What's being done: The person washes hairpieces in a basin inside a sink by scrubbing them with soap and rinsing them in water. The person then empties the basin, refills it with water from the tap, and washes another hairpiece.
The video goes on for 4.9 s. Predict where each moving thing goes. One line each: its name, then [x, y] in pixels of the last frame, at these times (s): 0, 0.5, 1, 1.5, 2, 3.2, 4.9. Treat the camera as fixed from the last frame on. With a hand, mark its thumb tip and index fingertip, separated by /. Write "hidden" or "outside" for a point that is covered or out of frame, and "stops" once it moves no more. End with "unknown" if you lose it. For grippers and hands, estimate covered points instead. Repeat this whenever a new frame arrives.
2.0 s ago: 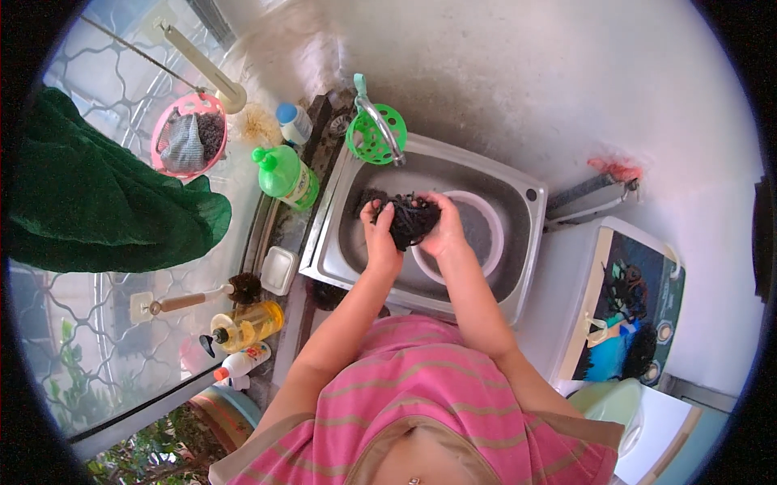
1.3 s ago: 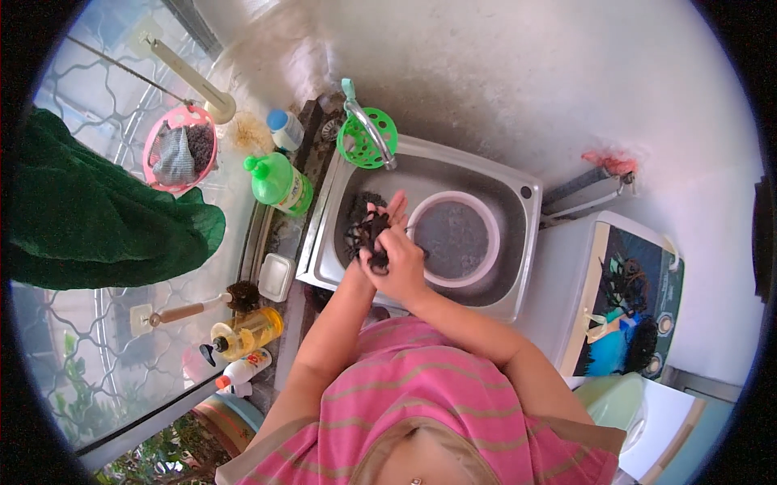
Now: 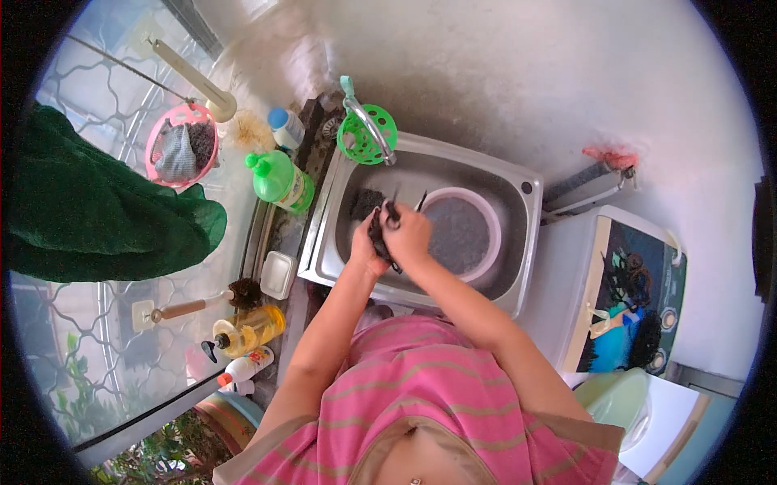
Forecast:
bundle of black cords: [384, 233] [364, 243] [392, 242] [390, 234] [387, 244] [396, 241] [386, 245]
left hand: [377, 210]/[393, 207] [348, 224]/[360, 217] [382, 219]/[401, 216] [375, 208]/[395, 208] [381, 220]/[393, 219] stops
right hand: [384, 211]/[391, 215] [344, 262]/[352, 261] [384, 212]/[390, 217] [360, 270]/[362, 263] [370, 245]/[376, 240] [386, 219]/[392, 219] [383, 244]/[391, 245]

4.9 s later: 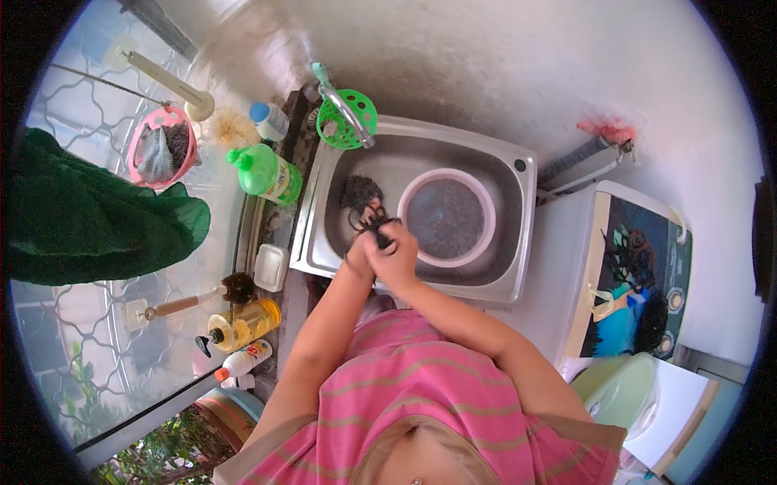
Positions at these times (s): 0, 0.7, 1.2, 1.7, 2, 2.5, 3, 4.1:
bundle of black cords: [378, 228] [387, 219] [419, 230] [432, 238] [450, 239] [457, 251] [478, 252] [449, 236]
left hand: [375, 204]/[390, 203] [387, 198]/[404, 202] [411, 204]/[426, 205] [423, 204]/[442, 207] [440, 218]/[457, 223] [457, 225]/[474, 231] [483, 223]/[498, 230] [442, 218]/[454, 224]
right hand: [373, 226]/[383, 228] [376, 236]/[382, 237] [424, 191]/[428, 196] [438, 207]/[431, 213] [477, 191]/[459, 194] [470, 202]/[467, 212] [483, 207]/[473, 220] [461, 199]/[458, 214]

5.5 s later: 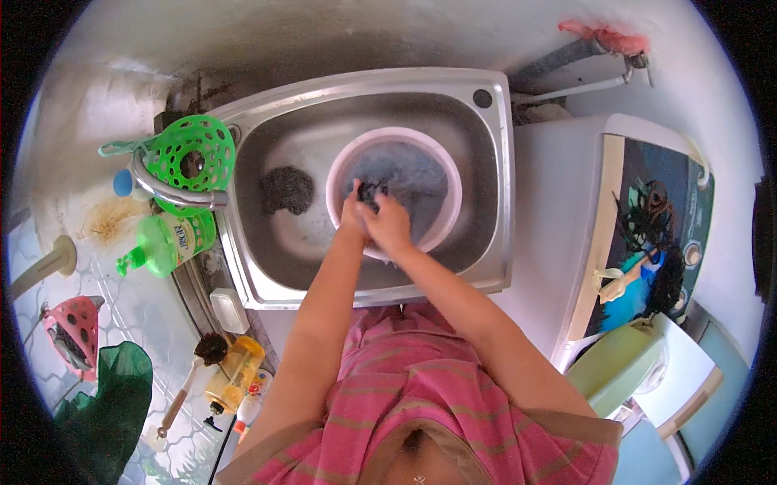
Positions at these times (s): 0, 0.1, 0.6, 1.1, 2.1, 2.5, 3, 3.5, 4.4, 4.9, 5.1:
bundle of black cords: [370, 196] [353, 213] [382, 217] [389, 215] [361, 217] [383, 219] [376, 215] [406, 199] [379, 222] [397, 217] [455, 207]
left hand: [356, 179]/[379, 181] [345, 187]/[369, 187] [365, 186]/[381, 187] [376, 193]/[393, 193] [338, 206]/[360, 194] [366, 220]/[396, 206] [357, 210]/[387, 199] [427, 263]/[389, 209] [371, 209]/[381, 221] [406, 209]/[401, 196] [521, 265]/[499, 191]
right hand: [357, 208]/[365, 204] [342, 217]/[356, 216] [390, 180]/[412, 166] [391, 175]/[406, 180] [429, 223]/[426, 206] [416, 174]/[383, 174] [373, 249]/[381, 217] [425, 170]/[400, 178] [382, 205]/[374, 226] [426, 209]/[397, 213] [496, 212]/[478, 195]

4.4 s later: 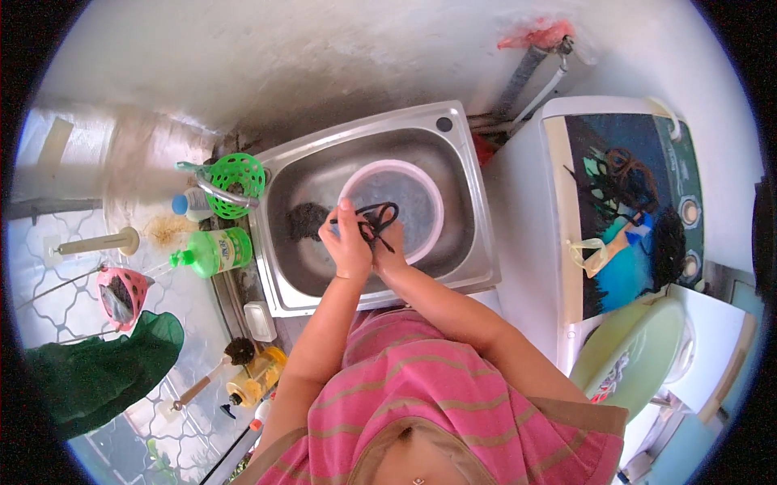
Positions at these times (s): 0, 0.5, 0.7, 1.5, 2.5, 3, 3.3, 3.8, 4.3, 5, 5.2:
bundle of black cords: [369, 228] [387, 226] [434, 215] [675, 206] stops
bundle of black and brown cords: [614, 187] [614, 187] [614, 187] [614, 187] [403, 208] [388, 234] [372, 234] [377, 223] [374, 230] [383, 235] [373, 242]
left hand: [344, 199]/[358, 213] [380, 209]/[380, 203] [455, 224]/[435, 178] [514, 221]/[511, 194] [369, 217]/[376, 219] [360, 237]/[369, 241] [358, 230]/[373, 231] [360, 221]/[375, 226] [364, 216]/[370, 216] [341, 222]/[350, 208] [343, 218]/[371, 201]
right hand: [366, 211]/[362, 226] [397, 209]/[378, 216] [452, 204]/[439, 195] [642, 164]/[656, 167] [410, 190]/[419, 184] [401, 244]/[393, 231] [380, 234]/[385, 227] [379, 222]/[391, 209] [384, 214]/[385, 219] [397, 195]/[393, 212] [383, 199]/[370, 219]

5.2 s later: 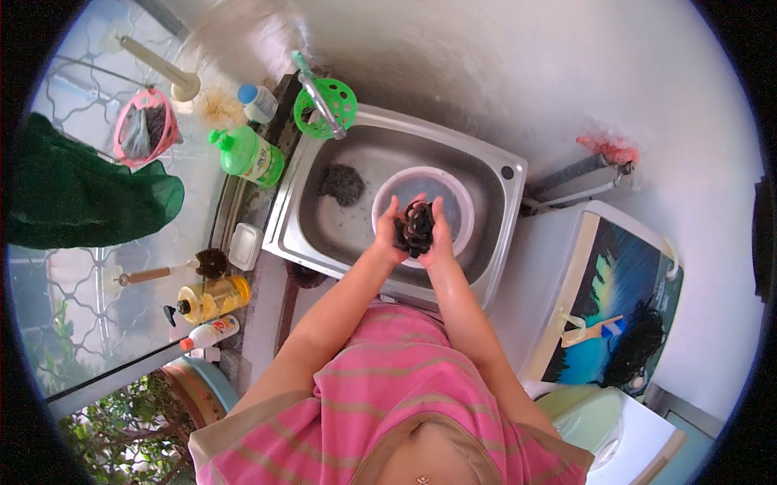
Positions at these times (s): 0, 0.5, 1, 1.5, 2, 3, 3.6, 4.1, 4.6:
bundle of black and brown cords: [415, 228] [377, 226] [350, 231] [304, 246] [331, 265] [303, 221] [338, 206] [385, 187] [384, 215]
white soap bar: [244, 245] [244, 245] [244, 245] [244, 245] [251, 248] [279, 210] [360, 185] hidden hidden
left hand: [395, 195]/[424, 195] [371, 203]/[392, 202] [346, 205]/[356, 211] [316, 209]/[328, 206] [325, 228]/[338, 223] [301, 200]/[311, 192] [351, 167]/[368, 162] [381, 161]/[401, 161] [390, 196]/[387, 187]
right hand: [438, 198]/[419, 208] [379, 211]/[384, 207] [355, 192]/[364, 177] [286, 235]/[288, 229] [270, 260]/[246, 244] [278, 216]/[271, 196] [342, 189]/[368, 159] [389, 182]/[409, 167] [422, 199]/[405, 193]

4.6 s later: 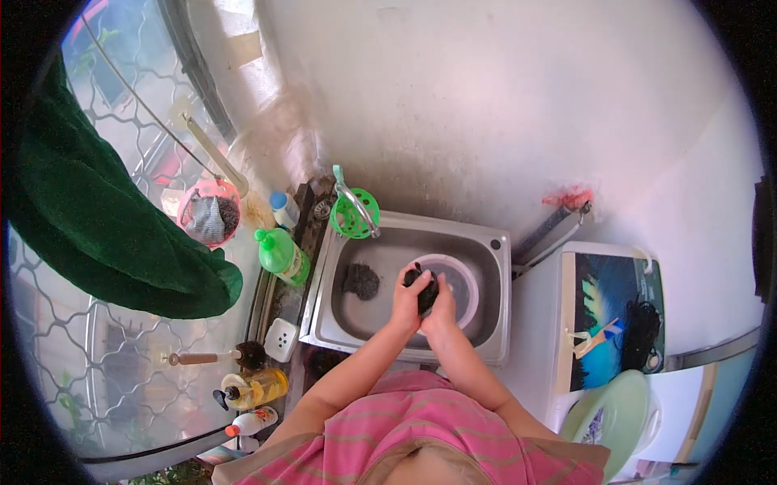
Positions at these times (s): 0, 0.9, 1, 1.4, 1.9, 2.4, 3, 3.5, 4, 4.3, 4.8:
bundle of black and brown cords: [421, 290] [414, 293] [419, 295] [416, 296] [408, 297] [395, 291] [388, 291] [382, 303] [385, 302] [386, 303] [399, 308]
white soap bar: hidden [430, 267] [436, 265] [433, 267] [425, 266] [416, 272] [390, 320] [392, 311] [406, 309] [415, 307] hidden
left hand: [426, 273]/[420, 269] [405, 278]/[422, 276] [407, 281]/[423, 278] [404, 278]/[423, 275] [393, 275]/[417, 272] [388, 280]/[412, 276] [388, 288]/[409, 280] [387, 304]/[406, 293] [382, 296]/[396, 290] [376, 296]/[388, 287] [395, 298]/[412, 288]
right hand: [444, 275]/[429, 274] [414, 263]/[428, 265] [419, 260]/[433, 264] [419, 262]/[434, 262] [407, 266]/[422, 259] [400, 275]/[413, 262] [388, 311]/[396, 293] [383, 306]/[388, 298] [393, 306]/[405, 290] [399, 307]/[418, 292] [397, 284]/[397, 280]

